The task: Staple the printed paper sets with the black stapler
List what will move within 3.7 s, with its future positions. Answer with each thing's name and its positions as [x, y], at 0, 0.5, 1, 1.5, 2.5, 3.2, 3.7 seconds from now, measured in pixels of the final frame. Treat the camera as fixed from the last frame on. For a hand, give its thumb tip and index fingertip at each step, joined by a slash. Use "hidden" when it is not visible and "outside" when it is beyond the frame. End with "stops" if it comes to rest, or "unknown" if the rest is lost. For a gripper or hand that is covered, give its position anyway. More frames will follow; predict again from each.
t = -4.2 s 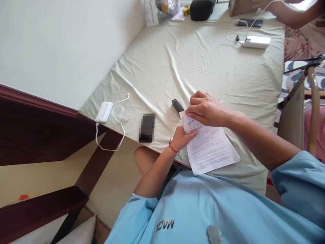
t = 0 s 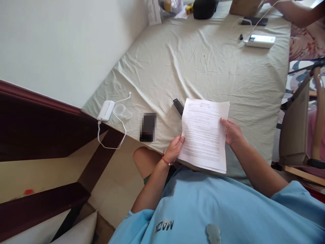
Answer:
stack of printed paper sheets: [204, 135] [202, 140] [199, 143] [203, 143] [203, 144] [206, 143] [205, 145]
left hand: [184, 135]/[187, 137] [188, 146]/[192, 144] [188, 154]/[190, 152] [179, 140]/[183, 143] [180, 133]/[180, 138] [189, 131]/[189, 135] [185, 129]/[187, 133]
right hand: [218, 117]/[216, 118] [215, 127]/[212, 128] [211, 131]/[207, 133] [212, 130]/[212, 131] [212, 126]/[213, 129] [209, 109]/[206, 111] [204, 110]/[203, 114]

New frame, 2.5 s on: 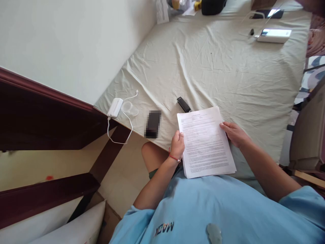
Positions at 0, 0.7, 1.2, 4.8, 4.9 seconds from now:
stack of printed paper sheets: [206, 142] [209, 142] [209, 144] [217, 143] [217, 144]
black stapler: [183, 104] [183, 104] [183, 104] [191, 105] [191, 105]
left hand: [184, 131]/[184, 136] [192, 129]/[192, 133] [188, 127]/[190, 132] [195, 128]/[196, 128] [196, 128]/[196, 128]
right hand: [216, 125]/[217, 129] [214, 108]/[210, 110] [208, 109]/[208, 113] [201, 111]/[187, 109] [201, 114]/[187, 111]

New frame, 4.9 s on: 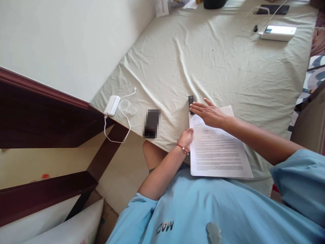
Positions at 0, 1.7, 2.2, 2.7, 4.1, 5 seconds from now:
stack of printed paper sheets: [218, 144] [203, 148] [185, 153] [191, 137] [205, 126] [207, 123]
left hand: [196, 128]/[197, 128] [182, 134]/[183, 141] [160, 141]/[164, 144] [167, 129]/[171, 128] [181, 131]/[186, 134] [180, 129]/[173, 125]

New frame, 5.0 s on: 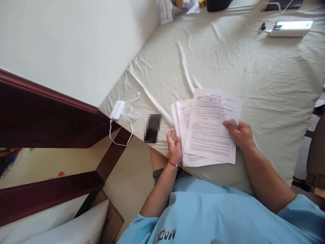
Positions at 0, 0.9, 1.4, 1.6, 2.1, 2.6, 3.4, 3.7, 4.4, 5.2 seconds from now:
stack of printed paper sheets: [208, 129] [209, 128] [211, 128] [212, 127] [215, 125] [215, 125] [213, 126] [216, 124] [219, 126] [208, 135]
left hand: [180, 135]/[174, 130] [180, 135]/[179, 135] [183, 137]/[181, 141] [181, 136]/[178, 140] [181, 135]/[175, 129] [181, 136]/[184, 135] [185, 137]/[187, 136] [182, 136]/[185, 139] [182, 136]/[184, 141] [181, 137]/[186, 143]
right hand: [223, 122]/[223, 124] [225, 121]/[225, 120] [224, 121]/[224, 120] [228, 119]/[228, 117] [230, 119]/[229, 116] [229, 119]/[228, 116] [227, 120]/[226, 116] [235, 116]/[238, 111] [244, 113]/[242, 112] [221, 125]/[220, 129]

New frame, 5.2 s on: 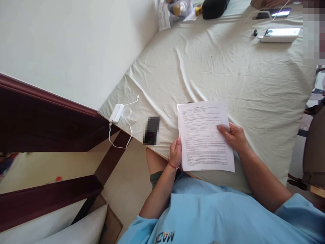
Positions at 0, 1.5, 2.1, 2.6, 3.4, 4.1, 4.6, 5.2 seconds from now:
stack of printed paper sheets: [205, 136] [205, 140] [209, 149] [211, 150] [213, 153] stops
left hand: [179, 138]/[184, 145] [181, 145]/[186, 141] [189, 154]/[193, 153] [195, 138]/[198, 133] [192, 132]/[198, 130] [191, 130]/[198, 138] [186, 133]/[194, 135] [191, 134]/[192, 142]
right hand: [218, 126]/[217, 130] [226, 126]/[227, 120] [222, 145]/[218, 144] [222, 151]/[217, 145] [203, 117]/[195, 112] [199, 120]/[202, 125] [204, 120]/[204, 127] [201, 116]/[202, 121]

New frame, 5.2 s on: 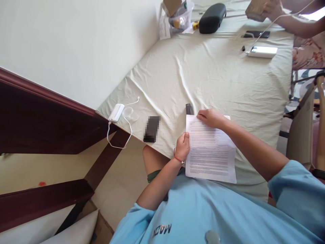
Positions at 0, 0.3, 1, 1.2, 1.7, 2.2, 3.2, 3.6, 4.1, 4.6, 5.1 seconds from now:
stack of printed paper sheets: [210, 148] [209, 150] [208, 147] [207, 147] [206, 147] [209, 148] [220, 150] [213, 139] [203, 136] [199, 140] [202, 138]
left hand: [190, 131]/[191, 139] [188, 133]/[190, 139] [190, 138]/[190, 144] [188, 138]/[187, 145] [188, 138]/[188, 145] [191, 139]/[191, 145] [206, 144]/[205, 154] [192, 134]/[191, 142] [184, 143]/[184, 149] [178, 146]/[177, 153] [179, 147]/[179, 153]
right hand: [199, 115]/[200, 120] [195, 121]/[195, 125] [203, 114]/[206, 118] [215, 115]/[218, 119] [222, 116]/[224, 120] [199, 120]/[190, 113] unknown

